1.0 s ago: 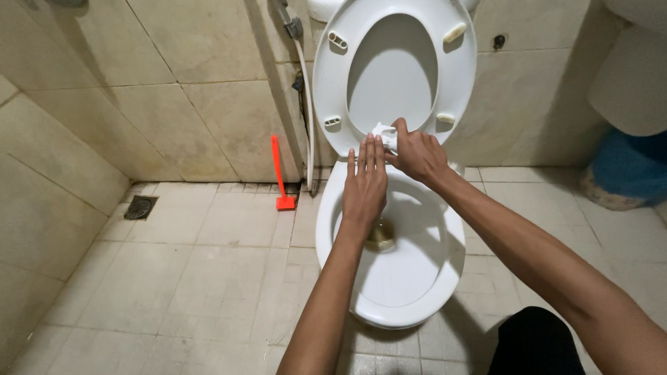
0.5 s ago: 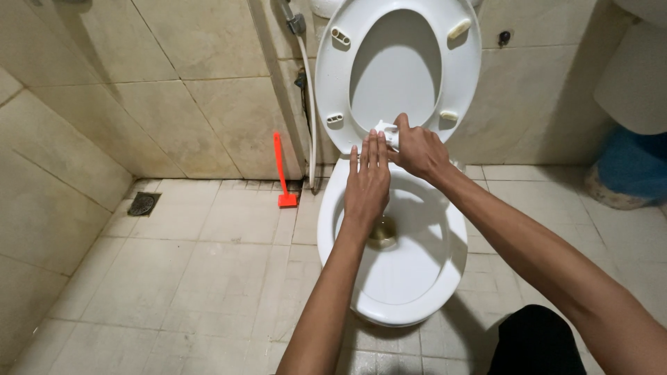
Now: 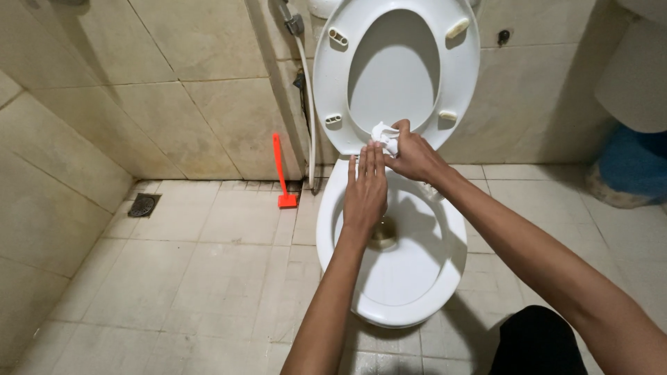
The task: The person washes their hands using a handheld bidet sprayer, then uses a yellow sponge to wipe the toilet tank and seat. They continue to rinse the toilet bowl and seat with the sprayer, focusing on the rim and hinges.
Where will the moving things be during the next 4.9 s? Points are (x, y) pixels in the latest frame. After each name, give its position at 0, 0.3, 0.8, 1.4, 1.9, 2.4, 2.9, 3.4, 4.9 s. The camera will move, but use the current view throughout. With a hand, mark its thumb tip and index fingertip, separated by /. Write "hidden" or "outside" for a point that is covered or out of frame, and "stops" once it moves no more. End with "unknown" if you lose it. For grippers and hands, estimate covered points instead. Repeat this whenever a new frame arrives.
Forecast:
white spray bottle: (389, 141) (397, 160) (419, 164) (430, 165) (422, 166) (407, 157) (411, 152) (415, 140) (404, 158)
left hand: (372, 184)/(376, 145) (374, 180)/(378, 142) (393, 192)/(401, 153) (412, 184)/(417, 149) (398, 191)/(408, 149) (387, 190)/(385, 148) (389, 185)/(392, 143) (394, 177)/(395, 132) (379, 193)/(389, 150)
right hand: (383, 156)/(397, 130) (387, 170)/(394, 141) (413, 179)/(416, 155) (419, 178)/(430, 140) (415, 177)/(426, 146) (407, 170)/(410, 141) (413, 166)/(419, 138) (417, 154)/(426, 134) (400, 176)/(405, 148)

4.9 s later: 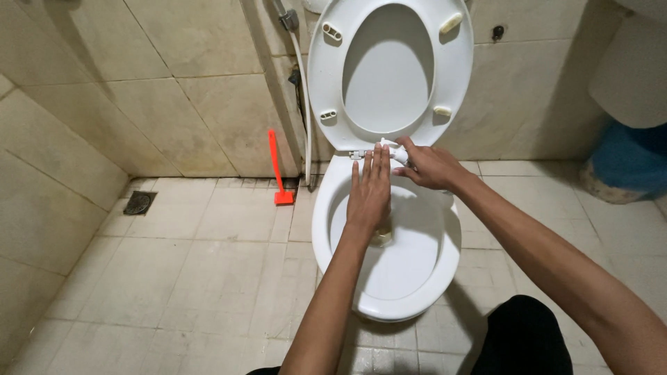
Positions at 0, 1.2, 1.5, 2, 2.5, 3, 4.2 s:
white spray bottle: (399, 155) (389, 152) (384, 151) (383, 154) (385, 152) (385, 154) (402, 153)
left hand: (374, 190)/(384, 147) (365, 189)/(371, 146) (363, 190)/(366, 147) (361, 195)/(366, 151) (365, 190)/(368, 148) (365, 192)/(368, 150) (384, 192)/(387, 151)
right hand: (395, 173)/(400, 146) (392, 161)/(397, 144) (385, 165)/(388, 137) (384, 167)/(388, 142) (386, 164)/(388, 137) (383, 165)/(388, 139) (400, 166)/(412, 143)

